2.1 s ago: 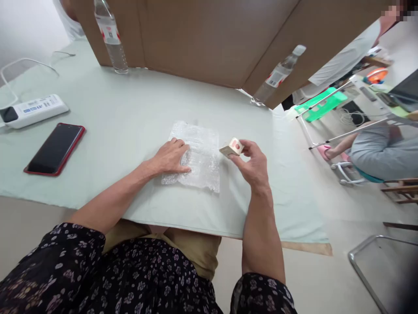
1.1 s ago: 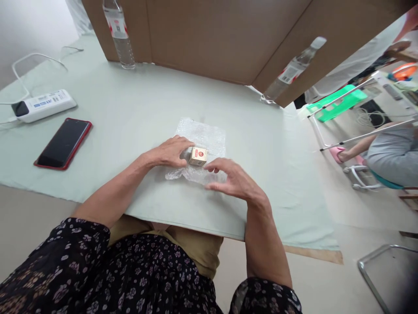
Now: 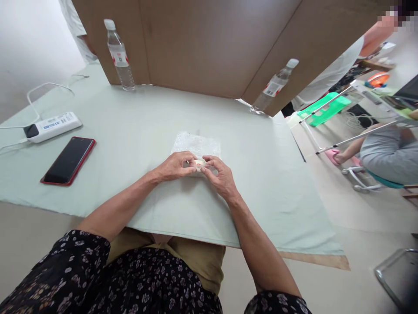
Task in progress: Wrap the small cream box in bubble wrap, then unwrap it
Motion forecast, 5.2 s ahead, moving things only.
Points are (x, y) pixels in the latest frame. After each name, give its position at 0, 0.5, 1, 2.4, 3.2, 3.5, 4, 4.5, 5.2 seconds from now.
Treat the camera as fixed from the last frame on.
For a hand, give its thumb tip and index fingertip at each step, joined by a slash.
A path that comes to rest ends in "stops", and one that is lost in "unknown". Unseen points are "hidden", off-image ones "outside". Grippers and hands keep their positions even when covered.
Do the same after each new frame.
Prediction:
small cream box: (199, 165) (198, 171) (198, 173) (193, 174) (191, 173) (194, 173) (199, 173) (202, 175) (196, 177)
bubble wrap sheet: (197, 152) (196, 157) (196, 158) (196, 159) (199, 159) (206, 158) (207, 162) (205, 162) (198, 157)
left hand: (197, 168)/(191, 170) (198, 168)/(190, 170) (197, 170)/(191, 172) (169, 168)/(168, 164) (184, 169)/(177, 169) (193, 168)/(190, 169) (192, 174)/(198, 168) (195, 173)/(200, 172) (194, 176)/(199, 164)
right hand: (202, 167)/(204, 169) (201, 170)/(203, 172) (203, 168)/(207, 173) (198, 176)/(191, 171) (195, 177)/(189, 171) (197, 174)/(191, 171) (222, 167)/(221, 163) (210, 170)/(221, 156) (202, 174)/(205, 154)

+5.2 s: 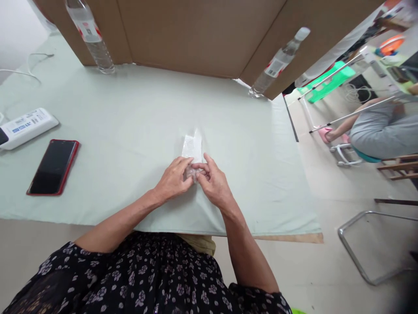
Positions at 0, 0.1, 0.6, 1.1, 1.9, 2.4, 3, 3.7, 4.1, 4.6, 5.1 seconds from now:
bubble wrap sheet: (193, 155) (192, 154) (192, 152) (194, 158) (197, 156) (192, 174) (195, 162) (192, 167) (192, 169) (192, 171) (188, 168)
left hand: (189, 175)/(195, 162) (187, 173)/(190, 160) (192, 171)/(189, 169) (191, 173)/(192, 164) (191, 172)/(196, 163) (190, 172)/(192, 163) (192, 169)/(195, 159) (194, 168)/(195, 162) (193, 168)/(195, 166) (194, 163)/(196, 166) (189, 154)/(190, 164)
right hand: (197, 173)/(200, 150) (197, 178)/(197, 153) (203, 173)/(195, 150) (198, 154)/(204, 143) (196, 146)/(195, 149) (195, 179)/(188, 170) (195, 160)/(193, 161) (197, 164)/(194, 161) (198, 157)/(198, 165) (195, 159)/(193, 160) (192, 163)/(187, 161)

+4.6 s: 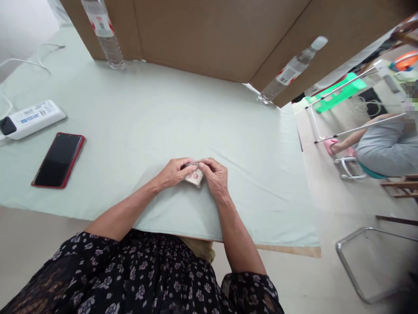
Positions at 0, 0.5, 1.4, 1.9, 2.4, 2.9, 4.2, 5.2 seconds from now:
small cream box: (195, 176) (191, 173) (184, 165) (185, 165) (185, 166) (184, 165) (194, 177) (192, 180)
bubble wrap sheet: (195, 174) (191, 172) (184, 165) (185, 165) (184, 166) (184, 165) (194, 175) (200, 170)
left hand: (197, 168)/(198, 169) (192, 157)/(193, 167) (181, 155)/(186, 157) (182, 155)/(184, 158) (173, 146)/(176, 148) (179, 155)/(181, 153) (191, 171)/(191, 164) (196, 182)/(199, 160)
right hand: (199, 163)/(196, 164) (196, 166)/(190, 164) (185, 171)/(183, 162) (185, 175)/(192, 156) (191, 171)/(199, 153) (185, 174)/(188, 157) (208, 160)/(204, 160) (218, 154)/(214, 163)

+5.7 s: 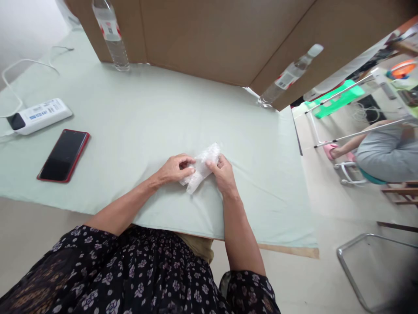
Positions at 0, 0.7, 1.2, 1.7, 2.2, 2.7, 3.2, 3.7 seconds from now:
small cream box: (189, 178) (193, 179) (193, 179) (192, 172) (192, 165) stops
bubble wrap sheet: (201, 169) (195, 173) (198, 164) (199, 161) (196, 157) (193, 155) (195, 156) (192, 165)
left hand: (194, 170)/(196, 164) (194, 169)/(198, 162) (186, 155)/(189, 152) (189, 164)/(186, 159) (169, 146)/(168, 149) (175, 149)/(176, 143) (180, 155)/(180, 156) (173, 159)/(177, 156)
right hand: (207, 160)/(209, 156) (200, 163)/(202, 165) (218, 157)/(214, 162) (213, 158)/(211, 161) (227, 153)/(225, 156) (197, 167)/(200, 157) (205, 169)/(201, 166) (204, 167)/(205, 160)

